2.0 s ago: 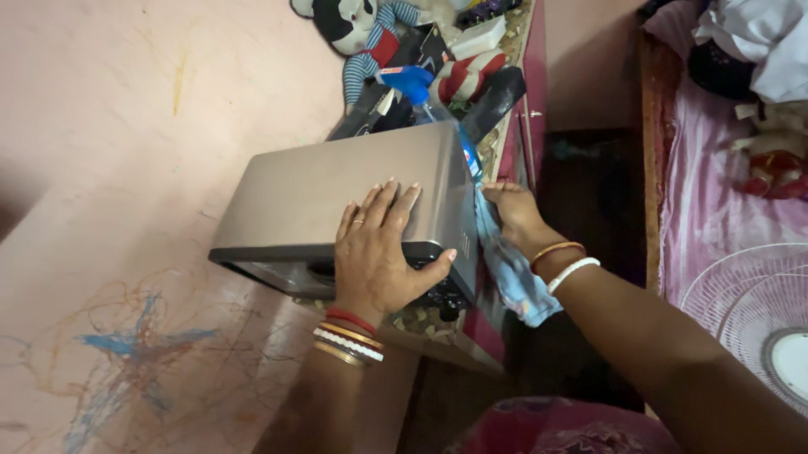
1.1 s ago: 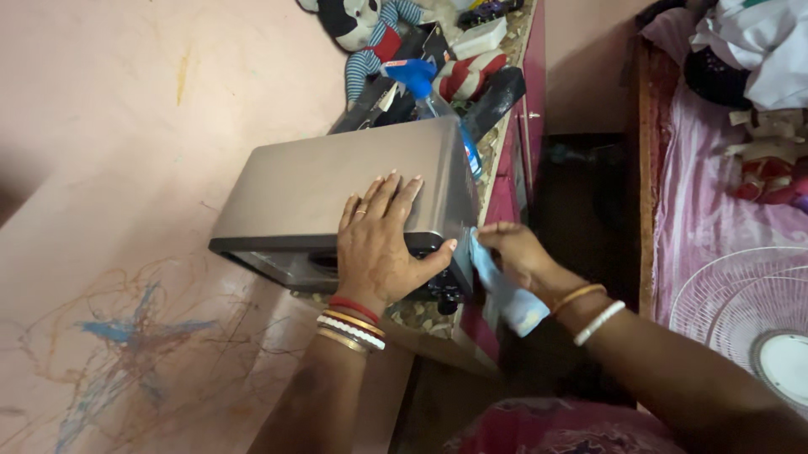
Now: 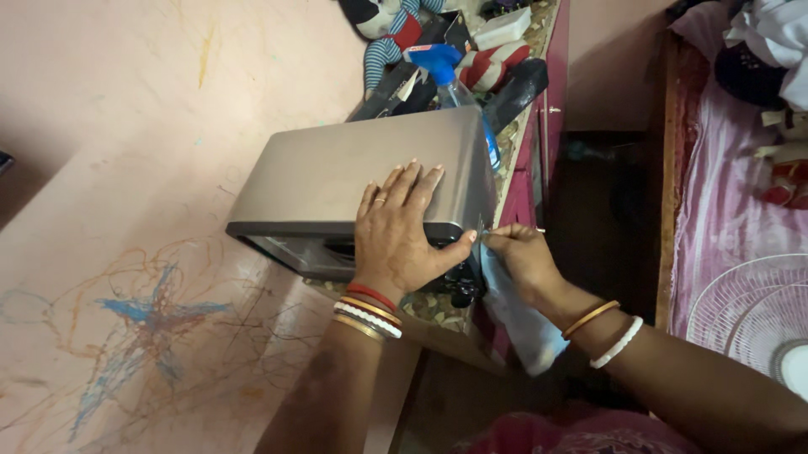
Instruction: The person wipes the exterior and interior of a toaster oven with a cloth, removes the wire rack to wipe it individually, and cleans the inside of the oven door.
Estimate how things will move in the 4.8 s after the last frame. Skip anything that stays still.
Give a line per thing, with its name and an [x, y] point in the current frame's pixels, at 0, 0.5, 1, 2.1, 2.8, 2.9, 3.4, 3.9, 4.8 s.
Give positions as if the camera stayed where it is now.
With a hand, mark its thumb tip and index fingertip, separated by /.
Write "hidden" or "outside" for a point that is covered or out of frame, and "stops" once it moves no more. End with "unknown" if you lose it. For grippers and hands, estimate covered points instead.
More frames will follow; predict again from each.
light blue cloth: [518, 315] [524, 309] [575, 329] [492, 432] [452, 428] [455, 423] [472, 412] [490, 402] [434, 447]
glass toaster oven door: [318, 256] [318, 256] [318, 256] [318, 256] [346, 268] [346, 265] [355, 346] [370, 345] [369, 340]
left hand: [467, 236]/[435, 167] [471, 240]/[433, 170] [376, 286]/[346, 252] [362, 355]/[327, 319] [357, 249]/[375, 255] [362, 245]/[377, 251] [358, 359]/[374, 353] [380, 391]/[383, 361] [411, 444]/[417, 410]
right hand: [487, 237]/[489, 238] [509, 211]/[509, 208] [559, 209]/[573, 208] [440, 294]/[441, 259] [396, 328]/[377, 265] [398, 324]/[377, 264] [434, 334]/[416, 318] [466, 330]/[463, 319] [390, 390]/[379, 379]

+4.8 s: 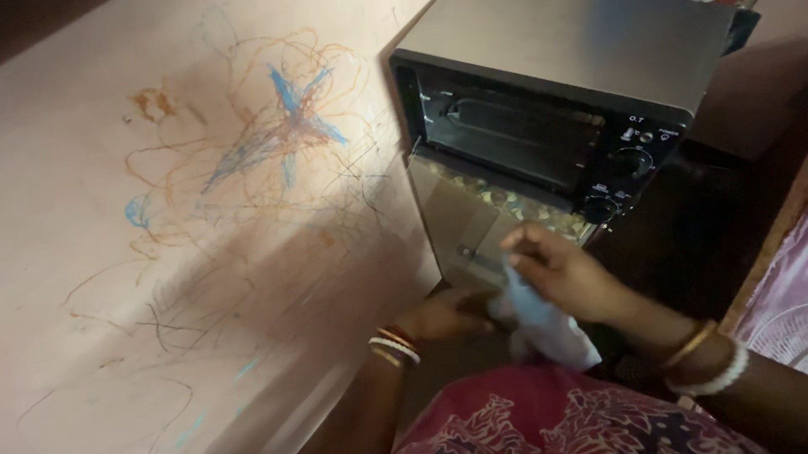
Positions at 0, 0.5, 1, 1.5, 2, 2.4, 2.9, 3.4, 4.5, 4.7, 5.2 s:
light blue cloth: [543, 322] [438, 275] [452, 297] [478, 282] [503, 229] [485, 221] [438, 204] [402, 204] [499, 229] [480, 237] [413, 235]
left hand: [488, 326]/[496, 304] [407, 270]/[423, 264] [421, 262]/[435, 257] [500, 286]/[457, 220] [517, 236]/[508, 188] [543, 241]/[556, 213] [474, 194]/[486, 175] [431, 178]/[431, 154] [553, 254]/[565, 221] [532, 259]/[538, 232] [445, 226]/[442, 196]
right hand: [514, 261]/[503, 248] [529, 189]/[520, 184] [458, 301]/[456, 238] [472, 253]/[478, 235] [619, 156]/[679, 99] [603, 176]/[688, 123] [527, 274]/[534, 222] [534, 282]/[546, 225] [563, 272]/[584, 226] [563, 274]/[581, 227] [565, 257]/[577, 214]

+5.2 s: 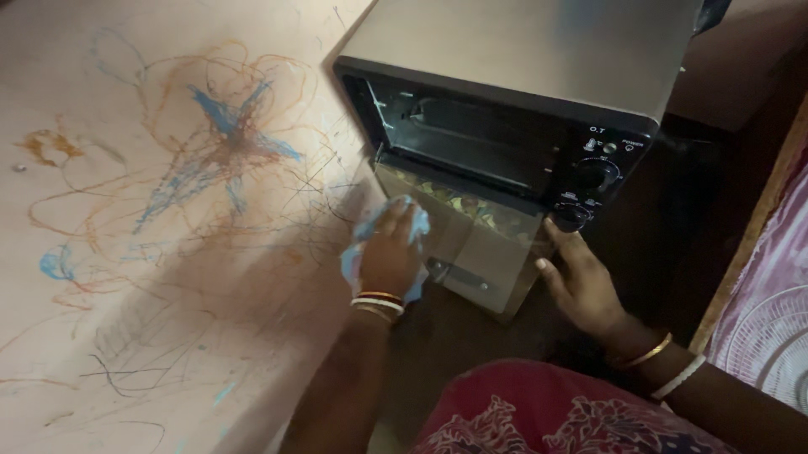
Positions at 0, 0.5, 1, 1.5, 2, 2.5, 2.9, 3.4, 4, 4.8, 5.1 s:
light blue cloth: [383, 247] [368, 265] [394, 287] [458, 310] [517, 304] [529, 331] [497, 310] [526, 330] [572, 349] [559, 302] [570, 304]
left hand: [415, 235]/[410, 203] [363, 238]/[348, 215] [414, 282]/[408, 239] [492, 336]/[506, 297] [537, 320]/[504, 247] [463, 297]/[442, 255] [459, 297]/[451, 258] [460, 295]/[454, 260] [454, 295]/[451, 263] [460, 111]/[461, 128] [456, 122]/[454, 120]
right hand: [540, 264]/[551, 218] [539, 262]/[547, 224] [539, 260]/[548, 216] [542, 264]/[545, 228] [525, 296]/[517, 269] [524, 287]/[520, 280] [500, 263]/[485, 250] [515, 284]/[502, 274] [550, 294]/[533, 291] [556, 242]/[538, 239] [568, 245]/[549, 242]

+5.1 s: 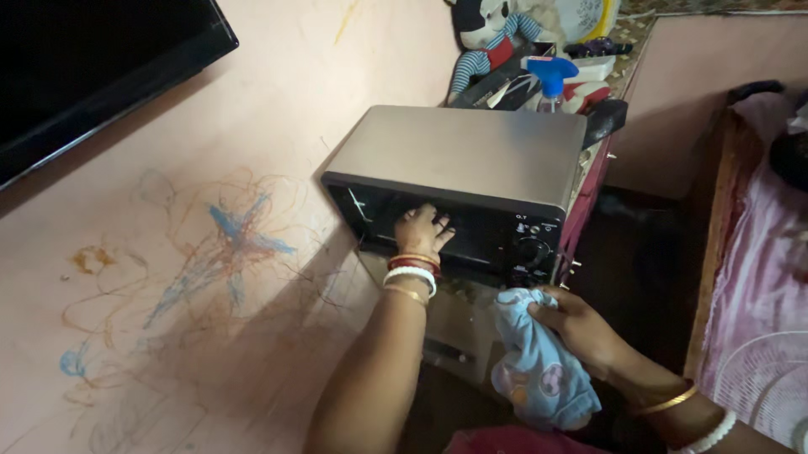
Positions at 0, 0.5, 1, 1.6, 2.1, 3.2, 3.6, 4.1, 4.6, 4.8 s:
light blue cloth: [540, 359] [530, 342] [522, 333] [524, 330] [537, 348] [301, 204] [305, 244] [293, 268] [313, 271] [293, 265]
black wire rack: [436, 233] [444, 229] [437, 231] [433, 240] [411, 251] [266, 288] [242, 318] [260, 328] [236, 335] [246, 329]
left hand: [432, 207]/[431, 205] [444, 206]/[444, 207] [436, 207]/[437, 205] [421, 238]/[416, 231] [403, 266]/[403, 260] [278, 318]/[254, 328] [230, 319]/[219, 327] [235, 314]/[241, 315] [182, 339]/[195, 338] [171, 346]/[197, 342]
right hand: [531, 306]/[517, 304] [512, 289]/[496, 280] [500, 281]/[486, 277] [506, 281]/[491, 283] [510, 284]/[493, 284] [290, 209]/[280, 163] [279, 222]/[256, 181] [241, 255]/[200, 199] [283, 208]/[261, 176] [265, 207]/[251, 171]

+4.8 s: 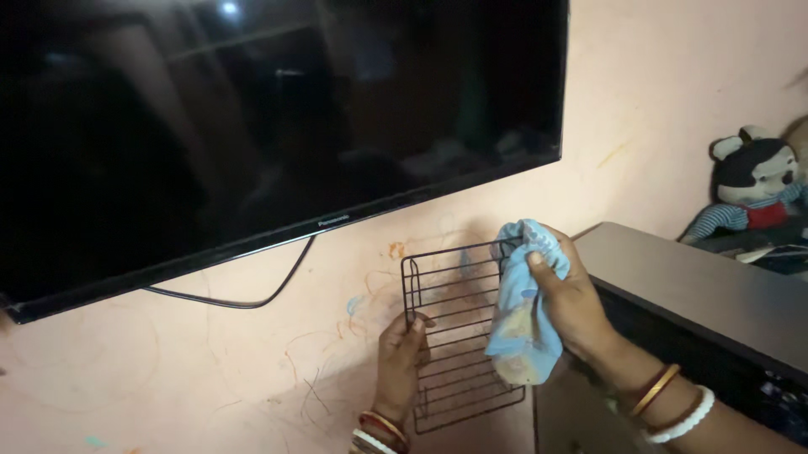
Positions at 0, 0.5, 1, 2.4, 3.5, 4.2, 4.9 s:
light blue cloth: [525, 306] [555, 322] [531, 287] [706, 207] [659, 206] [695, 197] [709, 217]
black wire rack: [465, 335] [490, 328] [515, 314] [647, 212] [671, 186] [667, 194] [670, 196]
left hand: [419, 320]/[431, 327] [470, 322]/[466, 337] [496, 309]/[499, 306] [636, 133]/[621, 138] [644, 116]/[655, 104] [644, 122]/[655, 111] [643, 122]/[655, 115]
right hand: [529, 258]/[523, 232] [559, 277]/[567, 251] [530, 305]/[510, 256] [728, 158]/[745, 122] [631, 204]/[630, 176] [673, 184]/[682, 155] [703, 190]/[711, 170]

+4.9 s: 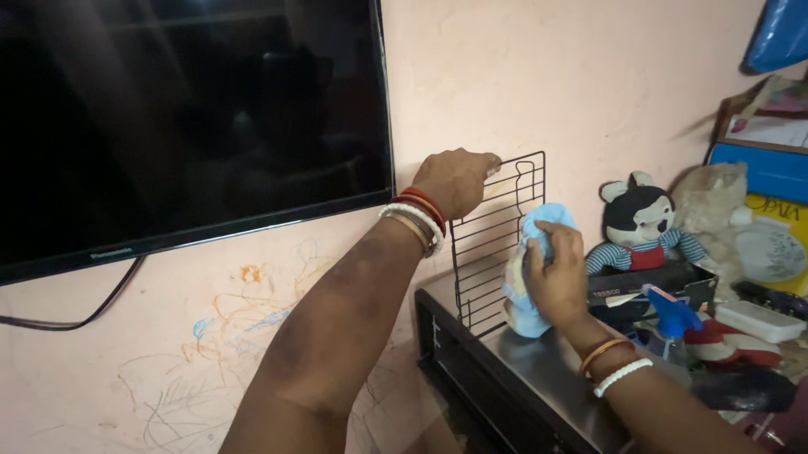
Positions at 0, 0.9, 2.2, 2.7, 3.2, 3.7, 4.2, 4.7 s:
light blue cloth: [534, 269] [527, 274] [499, 296] [541, 293] [557, 300] [554, 308] [547, 297] [512, 310]
black wire rack: [500, 246] [494, 244] [500, 238] [500, 241] [504, 241] [506, 235] [492, 219] [498, 201]
left hand: [476, 173]/[493, 167] [495, 181]/[486, 168] [493, 210]/[490, 162] [496, 214]/[493, 163] [496, 216]/[491, 163] [498, 201]/[483, 166] [512, 153]/[457, 144] [468, 165]/[484, 131]
right hand: [531, 242]/[539, 223] [507, 286]/[507, 258] [471, 334]/[461, 314] [508, 300]/[513, 279] [543, 278]/[568, 252] [547, 275]/[560, 262] [542, 271]/[546, 251] [498, 303]/[497, 271]

